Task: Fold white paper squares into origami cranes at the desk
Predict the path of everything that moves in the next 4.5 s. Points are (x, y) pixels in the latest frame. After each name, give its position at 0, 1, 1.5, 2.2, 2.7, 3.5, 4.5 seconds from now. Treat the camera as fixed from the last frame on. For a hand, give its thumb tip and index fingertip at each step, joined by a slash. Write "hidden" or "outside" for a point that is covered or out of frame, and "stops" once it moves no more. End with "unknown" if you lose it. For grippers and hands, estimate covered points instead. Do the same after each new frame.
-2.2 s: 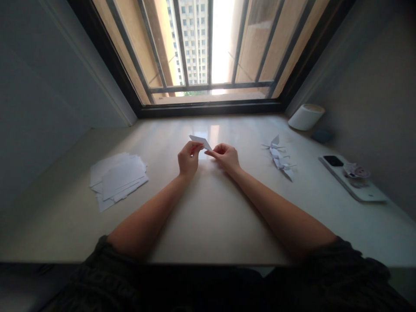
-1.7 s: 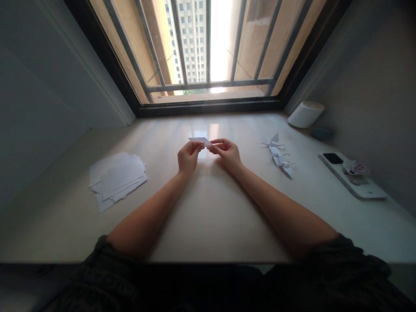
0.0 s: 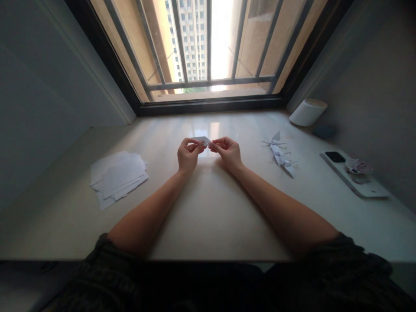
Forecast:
left hand: (205, 143)/(198, 144) (204, 143)/(192, 146) (202, 142)/(193, 145) (210, 149)/(200, 146) (207, 146)/(203, 144) stops

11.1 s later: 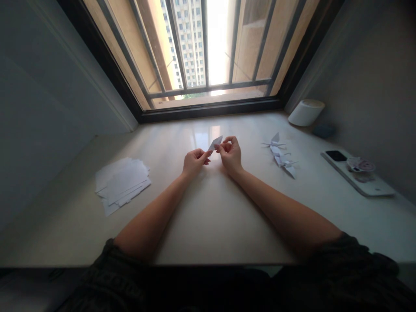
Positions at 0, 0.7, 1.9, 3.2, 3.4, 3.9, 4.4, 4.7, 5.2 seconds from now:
partly folded white paper crane: (215, 144) (216, 144) (204, 146) stops
left hand: (213, 151)/(208, 159) (215, 155)/(207, 163) (204, 145)/(205, 151) (207, 148)/(207, 149) (207, 148)/(207, 148) (208, 149)/(207, 149) (208, 150)/(207, 149) (207, 150)/(207, 150) (208, 150)/(205, 145)
right hand: (216, 145)/(224, 144) (217, 144)/(225, 144) (206, 153)/(207, 152) (208, 150)/(210, 151) (209, 150)/(210, 150) (209, 150)/(209, 144) (210, 151)/(208, 150) stops

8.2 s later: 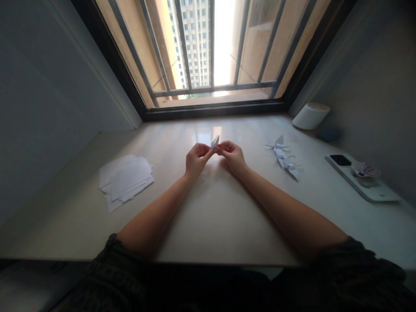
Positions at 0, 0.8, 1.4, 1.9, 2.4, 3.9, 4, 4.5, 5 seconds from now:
partly folded white paper crane: (214, 146) (213, 145) (211, 146) (211, 147) (211, 148) (206, 148) stops
left hand: (215, 151)/(209, 151) (212, 149)/(208, 142) (212, 149)/(210, 148) (212, 148)/(214, 151) (213, 149)/(214, 152) (207, 145)/(208, 148) (207, 145)/(208, 147) (208, 145)/(206, 149) (206, 145)/(206, 150)
right hand: (215, 149)/(220, 147) (214, 149)/(219, 147) (213, 149)/(217, 143) (213, 149)/(218, 144) (214, 150)/(217, 145) (211, 154)/(214, 142) (211, 154)/(213, 142) (211, 153)/(209, 148) (212, 156)/(208, 149)

